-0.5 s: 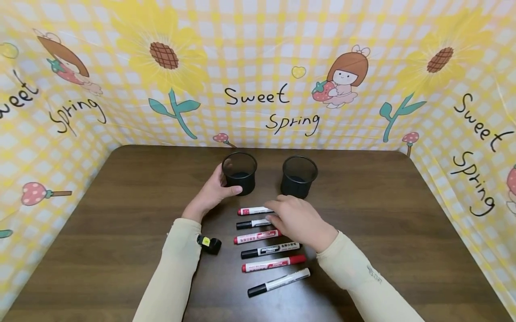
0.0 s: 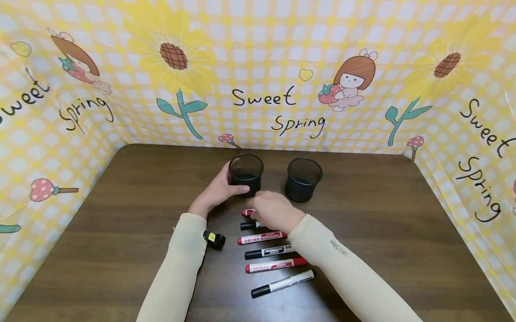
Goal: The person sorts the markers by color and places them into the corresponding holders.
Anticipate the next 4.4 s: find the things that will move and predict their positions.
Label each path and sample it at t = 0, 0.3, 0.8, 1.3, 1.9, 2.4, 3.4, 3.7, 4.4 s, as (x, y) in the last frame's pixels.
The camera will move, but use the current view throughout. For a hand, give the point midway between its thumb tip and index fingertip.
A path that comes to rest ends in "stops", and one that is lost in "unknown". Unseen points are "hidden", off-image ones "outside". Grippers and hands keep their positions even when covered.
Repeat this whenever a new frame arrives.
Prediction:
red-capped whiteboard marker: (251, 211) (268, 209) (268, 206) (251, 199) (254, 191) (269, 207) stops
black-capped whiteboard marker: (255, 225) (255, 225) (255, 225) (255, 225) (255, 225) (255, 225) (255, 225) (270, 225) (272, 223)
right hand: (241, 213) (240, 215) (239, 208) (242, 201) (243, 193) (240, 210) (280, 218) (278, 220) (279, 215)

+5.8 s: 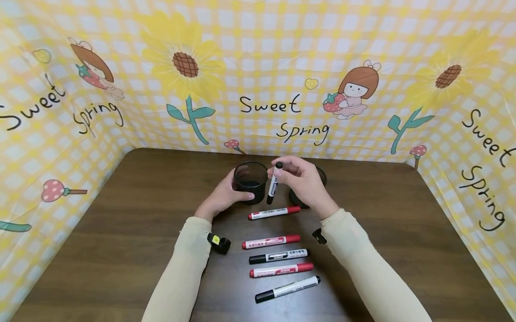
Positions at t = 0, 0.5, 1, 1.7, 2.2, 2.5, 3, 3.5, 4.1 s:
black-capped whiteboard marker: (274, 183) (265, 163) (257, 158) (248, 168) stops
right hand: (265, 168) (258, 144) (249, 143) (238, 155) (238, 155) stops

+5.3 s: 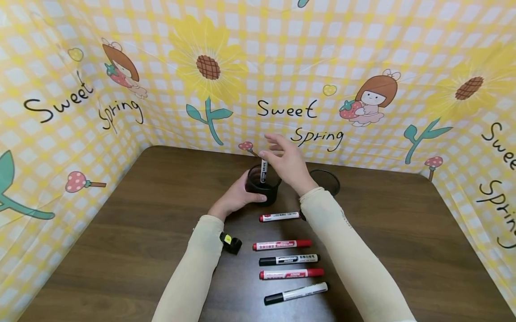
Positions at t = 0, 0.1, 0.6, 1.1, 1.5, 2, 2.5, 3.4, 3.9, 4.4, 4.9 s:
black-capped whiteboard marker: (289, 259) (289, 259) (289, 259) (289, 259) (288, 259) (288, 259) (289, 258) (289, 250) (302, 237) (300, 204) (293, 165)
right hand: (253, 143) (257, 141) (290, 190) (306, 245) (302, 254) (302, 256) (303, 255) (304, 245) (307, 224) (297, 189) (288, 151)

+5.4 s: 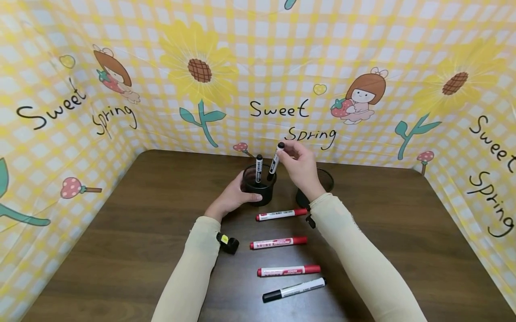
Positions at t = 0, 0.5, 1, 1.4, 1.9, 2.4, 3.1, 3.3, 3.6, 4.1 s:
black-capped whiteboard marker: (275, 162) (270, 168) (268, 170) stops
right hand: (269, 148) (262, 155) (259, 159) (257, 161) (258, 161) (257, 163) (263, 160) (269, 166) (275, 195) (306, 254)

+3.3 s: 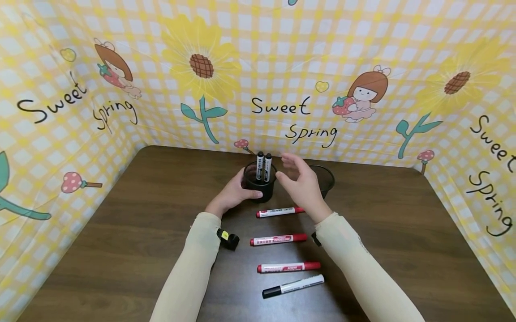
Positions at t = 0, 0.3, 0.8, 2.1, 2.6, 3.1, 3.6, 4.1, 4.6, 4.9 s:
black-capped whiteboard marker: (293, 286) (293, 286) (293, 286) (290, 286) (294, 275) (305, 264) (306, 233) (292, 184) (278, 161) (275, 166)
right hand: (270, 163) (276, 192) (305, 251) (306, 283) (305, 269) (308, 252) (303, 219) (288, 171) (273, 148) (269, 152)

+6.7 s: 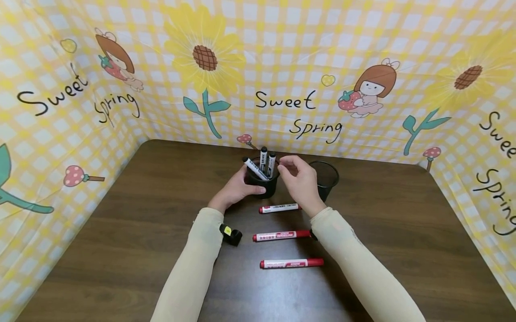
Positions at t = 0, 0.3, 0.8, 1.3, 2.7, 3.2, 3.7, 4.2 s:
right hand: (270, 163) (277, 173) (283, 216) (289, 228) (322, 165) (312, 174) (305, 174) (303, 175)

